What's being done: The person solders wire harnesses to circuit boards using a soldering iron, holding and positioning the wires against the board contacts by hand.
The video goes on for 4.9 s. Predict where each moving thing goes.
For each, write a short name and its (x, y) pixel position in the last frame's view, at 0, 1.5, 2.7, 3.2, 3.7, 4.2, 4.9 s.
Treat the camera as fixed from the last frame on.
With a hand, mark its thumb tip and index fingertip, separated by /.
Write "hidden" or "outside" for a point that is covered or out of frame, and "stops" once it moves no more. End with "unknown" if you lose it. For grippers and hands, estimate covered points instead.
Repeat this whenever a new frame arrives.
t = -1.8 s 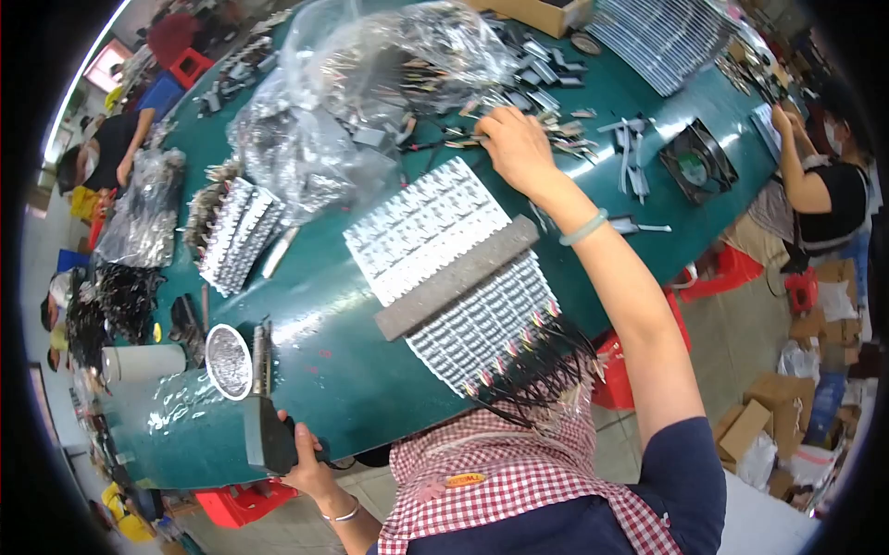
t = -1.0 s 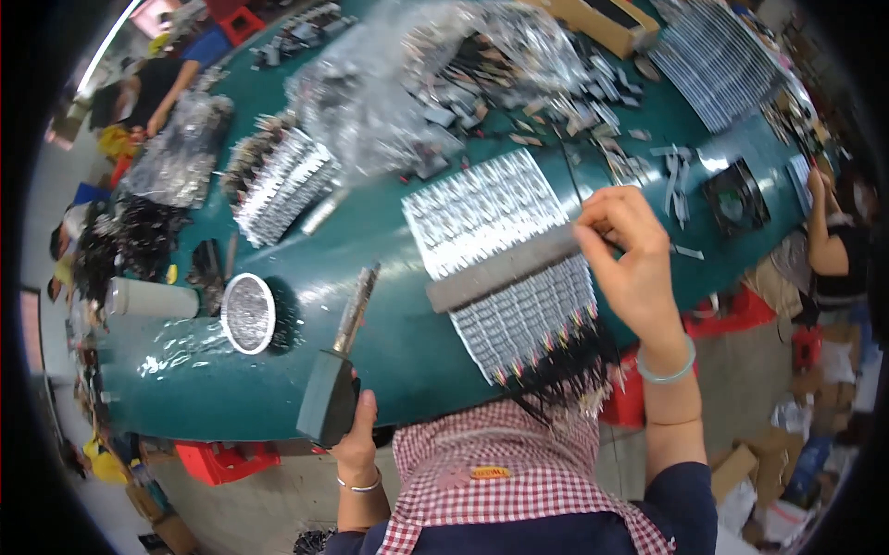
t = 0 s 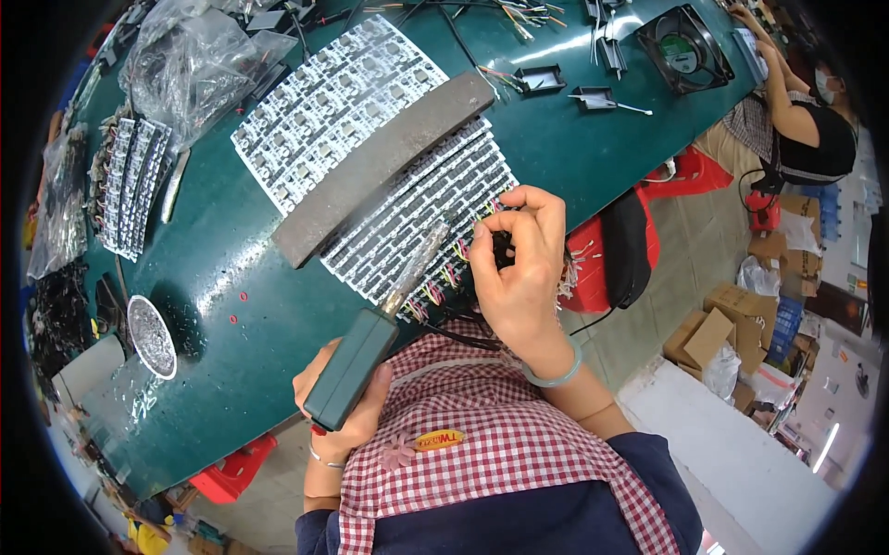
green soldering gun: (358, 354) (376, 353) (349, 363) (370, 355) (378, 358) (316, 376) (352, 366)
left hand: (381, 370)/(368, 347) (389, 368)/(381, 351) (380, 374)/(363, 349) (389, 369)/(381, 348) (392, 366)/(380, 345) (363, 383)/(335, 339) (377, 380)/(366, 357)

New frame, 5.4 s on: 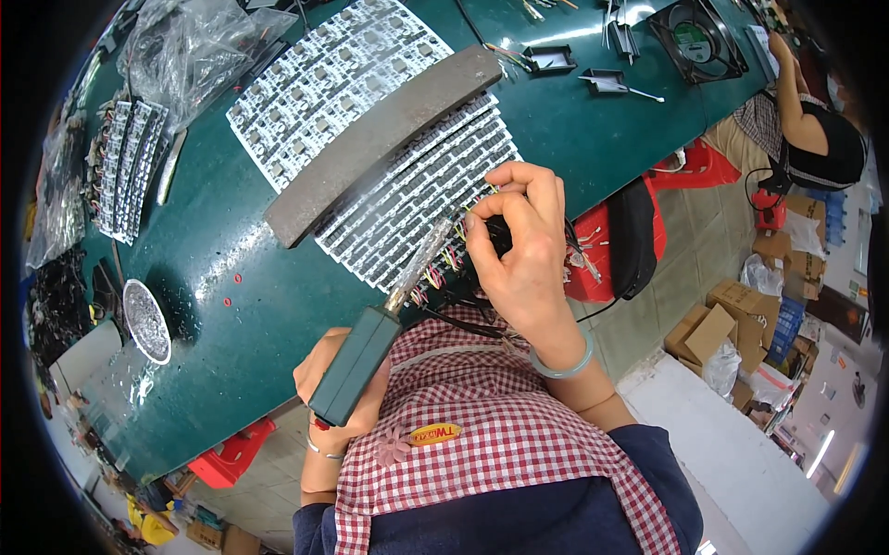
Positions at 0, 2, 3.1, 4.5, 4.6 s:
green soldering gun: (363, 350) (175, 434) (367, 341) (170, 423) (173, 414)
left hand: (380, 362)/(373, 343) (199, 418)/(182, 411) (382, 355)/(374, 337) (194, 406)/(178, 398) (203, 396)/(179, 387)
right hand: (478, 218)/(488, 215) (478, 217)/(487, 213) (486, 213)/(494, 215) (528, 124)/(532, 120) (532, 48)/(536, 48)

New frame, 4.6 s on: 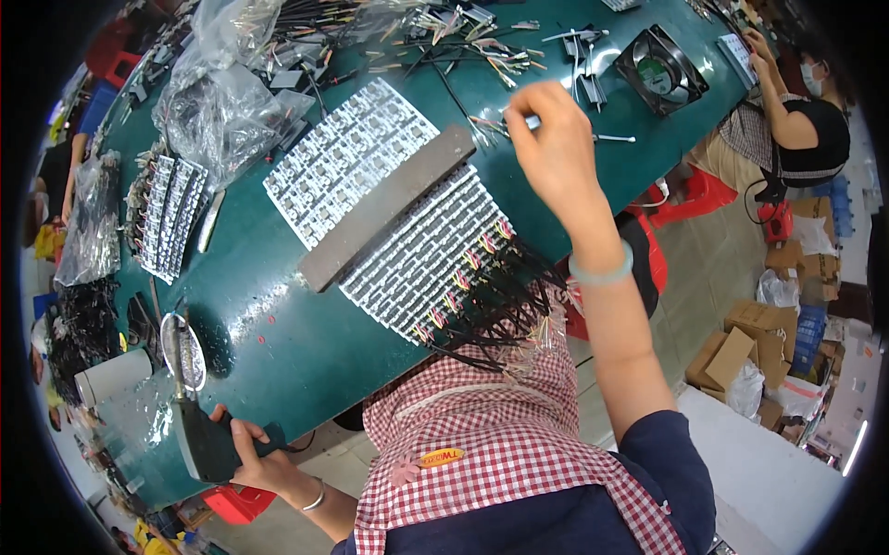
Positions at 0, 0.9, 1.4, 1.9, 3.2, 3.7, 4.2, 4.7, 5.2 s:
green soldering gun: (201, 433) (233, 415) (263, 403) (319, 395) (357, 404) (356, 413) (360, 415) (368, 414) (364, 424)
black wire harness: hidden (383, 19) (515, 247) (496, 285) (481, 308) (474, 315) (470, 316) stops
left hand: (232, 420)/(210, 411) (268, 410)/(230, 395) (306, 406)/(263, 380) (355, 409)/(314, 377) (380, 417)/(367, 395) (380, 424)/(368, 404) stops
right hand: (506, 115)/(509, 115) (418, 5)/outside (464, 244)/(477, 237) (468, 281)/(474, 278) (462, 291)/(466, 289) (453, 301)/(459, 300) stops

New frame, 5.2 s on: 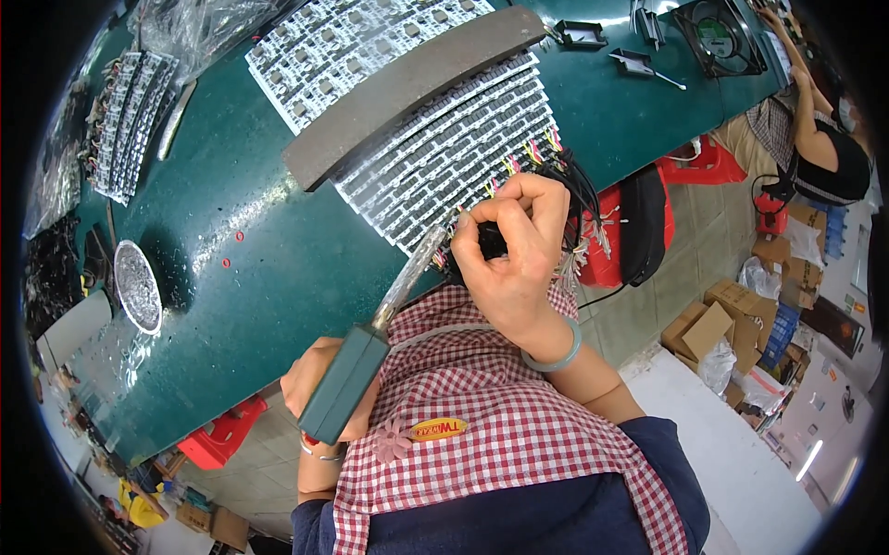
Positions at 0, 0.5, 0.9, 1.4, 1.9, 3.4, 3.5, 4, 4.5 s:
green soldering gun: (351, 368) (343, 366) (347, 359) (355, 346) (359, 346) (349, 343) (351, 341) (357, 340) (313, 357)
left hand: (366, 368)/(357, 348) (362, 368)/(351, 347) (364, 363)/(355, 341) (365, 354)/(359, 335) (368, 359)/(358, 341) (364, 352)/(358, 330) (365, 352)/(360, 330) (370, 358)/(358, 338) (352, 364)/(335, 339)

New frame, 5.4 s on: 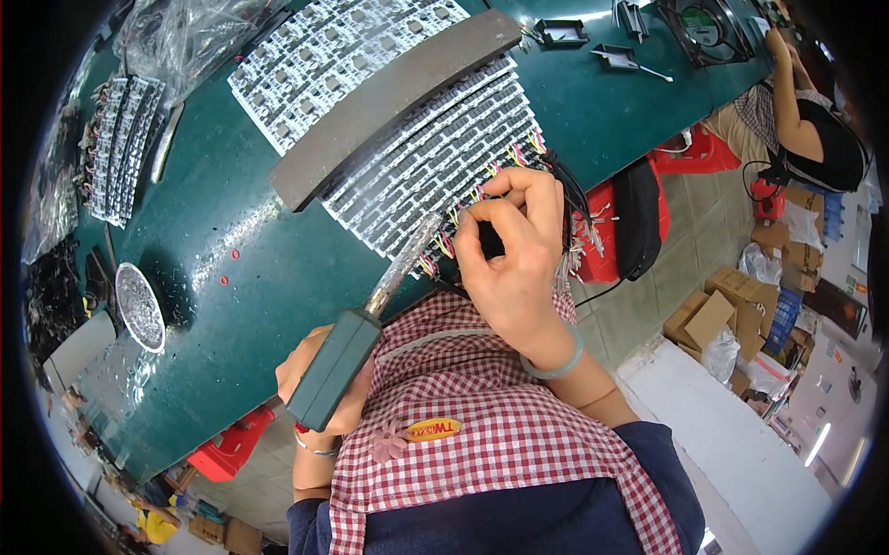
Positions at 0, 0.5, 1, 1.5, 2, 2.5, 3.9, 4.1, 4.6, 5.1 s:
green soldering gun: (342, 354) (353, 349) (230, 405) (179, 422) (193, 406) (197, 403) (339, 372) (348, 368) (357, 365) (340, 383)
black wire harness: hidden hidden hidden hidden outside outside (477, 255) stops
left hand: (359, 357)/(352, 338) (365, 360)/(356, 340) (246, 401)/(236, 380) (207, 402)/(188, 395) (223, 390)/(190, 383) (229, 386)/(197, 377) (365, 380)/(349, 359) (367, 377)/(355, 359) (370, 375)/(359, 361) (364, 381)/(350, 365)
right hand: (473, 220)/(479, 220) (472, 220)/(479, 222) (470, 218)/(476, 222) (522, 129)/(529, 128) outside outside (456, 232)/(468, 225) stops

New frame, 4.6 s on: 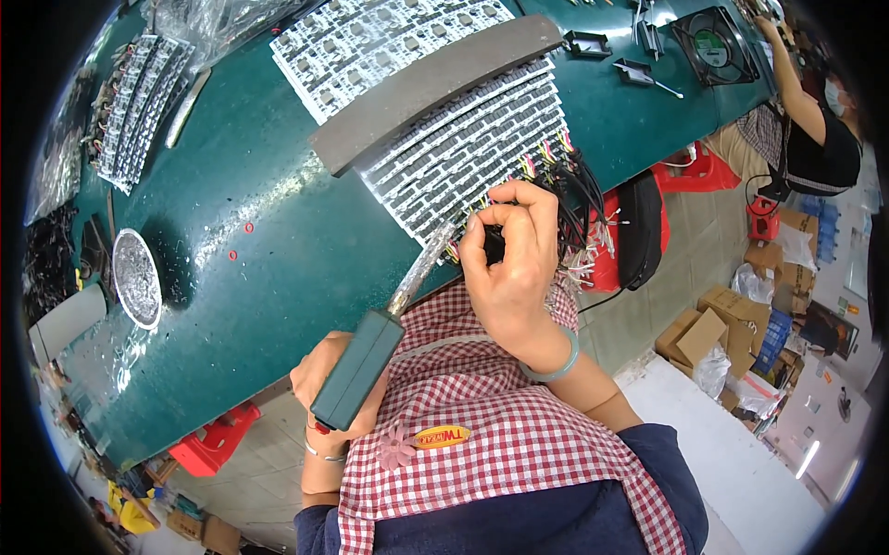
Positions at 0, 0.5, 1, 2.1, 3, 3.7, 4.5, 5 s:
green soldering gun: (365, 354) (345, 373) (342, 369) (344, 363) (357, 365) (346, 381) (344, 366) (350, 347)
left hand: (378, 366)/(369, 350) (370, 372)/(358, 354) (365, 373)/(352, 352) (367, 371)/(352, 349) (367, 375)/(359, 355) (365, 380)/(357, 364) (362, 368)/(353, 347) (367, 359)/(360, 336)
right hand: (476, 222)/(490, 214) (478, 221)/(489, 213) (479, 221)/(488, 219) (474, 227)/(480, 224) (468, 232)/(478, 229) (468, 228)/(477, 227) (476, 224)/(487, 220) (480, 222)/(489, 220)

